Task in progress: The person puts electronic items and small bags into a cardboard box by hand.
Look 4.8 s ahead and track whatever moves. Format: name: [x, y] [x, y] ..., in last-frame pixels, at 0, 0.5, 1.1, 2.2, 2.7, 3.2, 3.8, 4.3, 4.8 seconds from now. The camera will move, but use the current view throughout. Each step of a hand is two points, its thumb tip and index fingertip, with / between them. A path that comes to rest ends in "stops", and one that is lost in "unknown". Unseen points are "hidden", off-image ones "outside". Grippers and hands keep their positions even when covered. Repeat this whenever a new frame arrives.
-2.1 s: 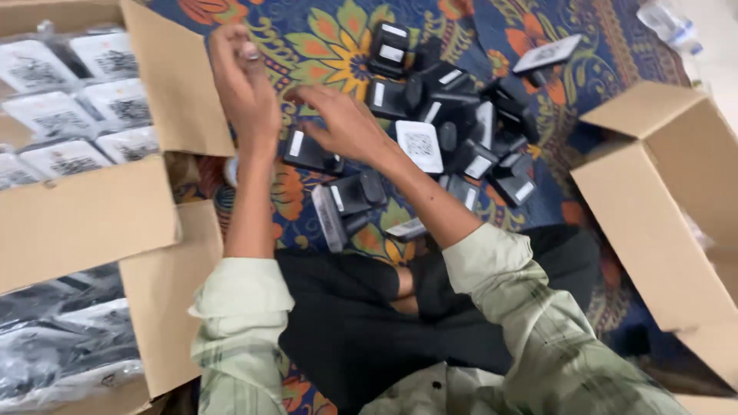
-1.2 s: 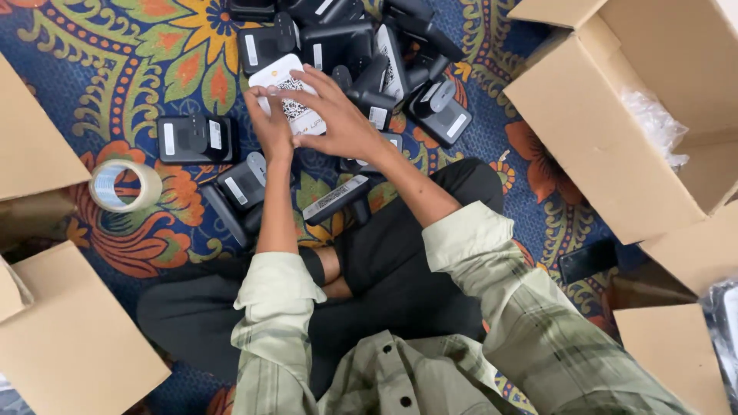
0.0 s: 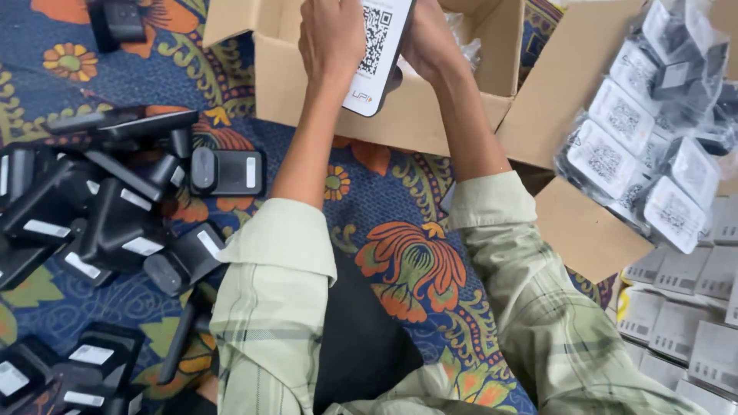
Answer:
black QR payment speaker with white face: [376, 48] [380, 67] [313, 142] outside [129, 409] outside outside outside outside
clear plastic bag: hidden hidden [326, 44] [80, 332] [78, 344] outside outside outside outside
left hand: outside outside/[371, 28] [252, 58]/[316, 75] [60, 414]/[92, 348] outside/[88, 363] outside outside outside outside
right hand: outside/[373, 3] [388, 43]/[389, 37] [348, 75]/[365, 5] [137, 294]/[126, 301] [132, 310]/[117, 303] outside outside outside outside

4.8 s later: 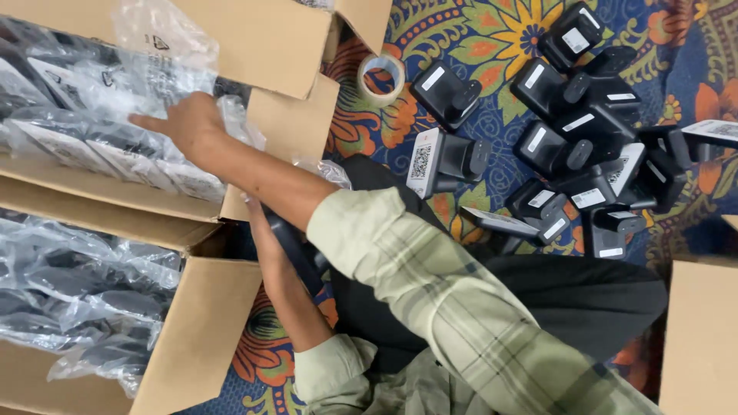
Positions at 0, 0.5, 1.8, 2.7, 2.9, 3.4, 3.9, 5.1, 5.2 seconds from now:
black QR payment speaker with white face: [295, 248] [279, 250] outside [531, 205] [538, 221] [509, 202] [487, 215] [516, 206] [505, 211]
clear plastic bag: [329, 176] [320, 209] outside [597, 154] [572, 156] [566, 165] [540, 160] [516, 137] [532, 146]
bunch of clear plastic bags: [173, 75] [231, 74] outside outside stops
left hand: [245, 191]/[284, 194] [216, 200]/[263, 181] outside [568, 136]/[552, 148] [585, 157]/[558, 165] [538, 132]/[531, 153] [515, 148]/[516, 174] [508, 144]/[533, 112] [512, 146]/[543, 102]
right hand: [203, 125]/[126, 108] [257, 114]/[238, 39] outside [606, 163]/[624, 152] [579, 173]/[611, 150] [596, 167]/[627, 146] [585, 165]/[583, 156] [553, 209]/[526, 205] [542, 212]/[517, 211]

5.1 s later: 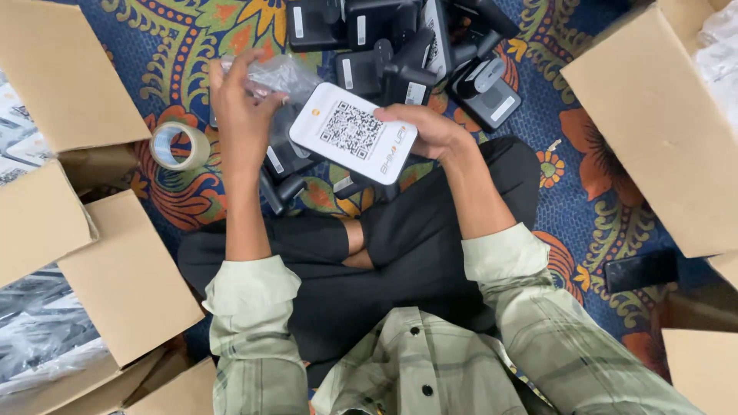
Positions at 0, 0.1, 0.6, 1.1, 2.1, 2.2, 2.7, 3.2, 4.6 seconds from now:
black QR payment speaker with white face: [353, 131] [350, 142] [390, 118] [393, 79] [393, 118] [391, 138] [365, 140] [361, 115] [314, 109]
clear plastic bag: [277, 83] [297, 79] [306, 106] [330, 128] [292, 69] [302, 81] [314, 75] [280, 63] [320, 93]
left hand: [281, 94]/[263, 52] [285, 92]/[255, 38] [318, 150]/[327, 125] [343, 166]/[333, 163] [276, 87]/[268, 85] [267, 79]/[272, 77] [298, 95]/[295, 81] [316, 116]/[317, 113] [252, 126]/[305, 101]
right hand: [382, 109]/[366, 120] [377, 119]/[366, 129] [421, 95]/[407, 102] [428, 62]/[413, 74] [428, 92]/[406, 96] [425, 106]/[410, 109] [397, 109]/[383, 120] [383, 100]/[372, 108] [346, 137]/[348, 129]

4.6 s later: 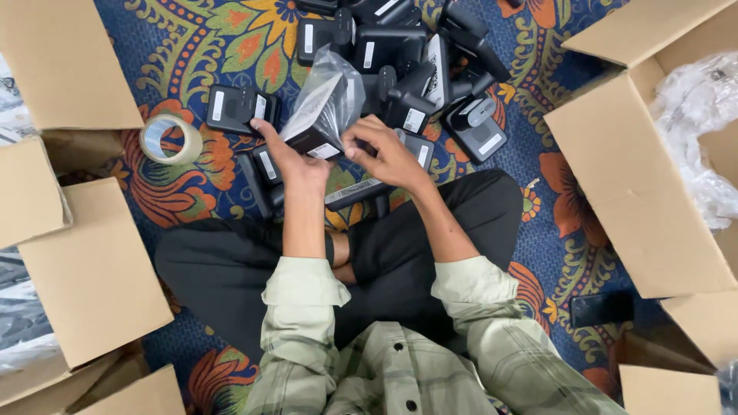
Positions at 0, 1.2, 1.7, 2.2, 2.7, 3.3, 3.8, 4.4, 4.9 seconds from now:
black QR payment speaker with white face: [319, 115] [340, 135] [345, 134] [339, 139] [348, 127] [324, 123] [319, 117] [319, 137] [326, 165]
clear plastic bag: [327, 101] [343, 140] [350, 150] [348, 146] [348, 131] [323, 117] [323, 136] [321, 147] [326, 158]
left hand: [253, 123]/[308, 107] [307, 112]/[319, 129] [328, 94]/[331, 122] [302, 94]/[334, 126] [314, 89]/[309, 116] [258, 147]/[330, 145] [281, 123]/[285, 93] [320, 141]/[300, 113] [293, 132]/[292, 132]
right hand: [350, 146]/[353, 139] [363, 126]/[364, 127] [356, 127]/[363, 122] [355, 117]/[352, 119] [372, 115]/[376, 100] [358, 147]/[361, 143] [380, 205]/[363, 194] [357, 177]/[340, 127] [349, 115]/[352, 108]

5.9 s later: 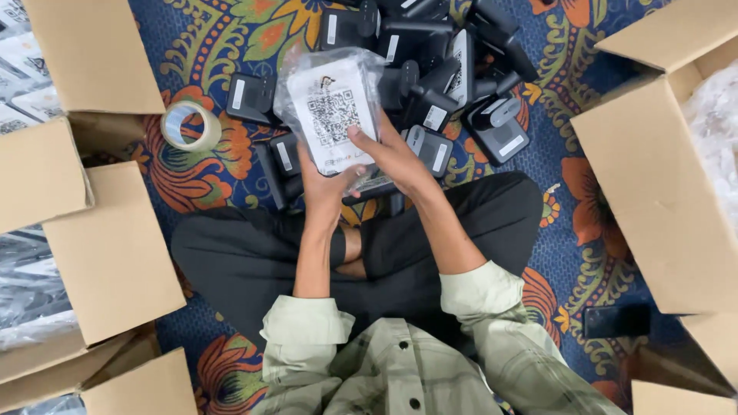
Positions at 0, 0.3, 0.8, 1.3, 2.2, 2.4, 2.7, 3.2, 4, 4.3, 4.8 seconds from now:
black QR payment speaker with white face: [333, 116] [364, 114] [351, 132] [340, 148] [291, 137] [290, 140] [290, 146] [302, 139] [322, 175] [318, 177] [321, 189]
clear plastic bag: [332, 113] [361, 114] [351, 138] [340, 151] [305, 142] [301, 142] [304, 145] [305, 136] [319, 172] [315, 172] [314, 182]
left hand: [360, 167]/[318, 132] [359, 167]/[314, 135] [297, 181]/[307, 179] [269, 107]/[289, 104] [279, 138]/[294, 128] [258, 138]/[292, 125] [258, 138]/[288, 125] [247, 151]/[291, 122] [288, 157]/[329, 146] [290, 159]/[325, 147] [290, 160]/[319, 146]
right hand: [354, 124]/[360, 97] [367, 117]/[355, 114] [369, 124]/[354, 120] [358, 130]/[346, 120] [350, 160]/[354, 158] [347, 181]/[347, 181] [373, 169]/[392, 167] [351, 140]/[355, 152] [358, 171]/[361, 150] [359, 141]/[378, 125] [336, 156]/[347, 166]

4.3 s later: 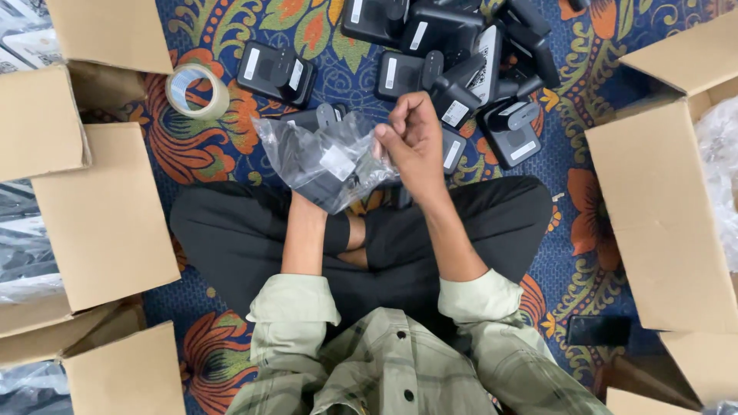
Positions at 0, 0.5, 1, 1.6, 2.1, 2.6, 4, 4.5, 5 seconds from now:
black QR payment speaker with white face: [325, 165] [327, 177] [357, 169] [352, 162] [372, 151] [345, 138] outside outside outside
clear plastic bag: [325, 159] [323, 169] [354, 165] [349, 159] [375, 149] [345, 135] outside outside outside
left hand: [298, 142]/[335, 134] [299, 143]/[329, 133] [332, 160]/[333, 132] [319, 150]/[330, 135] [320, 135]/[328, 112] [306, 118]/[315, 109] outside outside unknown
right hand: [377, 131]/[398, 117] [353, 145]/[361, 156] [342, 156]/[371, 164] [343, 193]/[363, 148] [412, 128]/[384, 112] [374, 143]/[387, 109] unknown

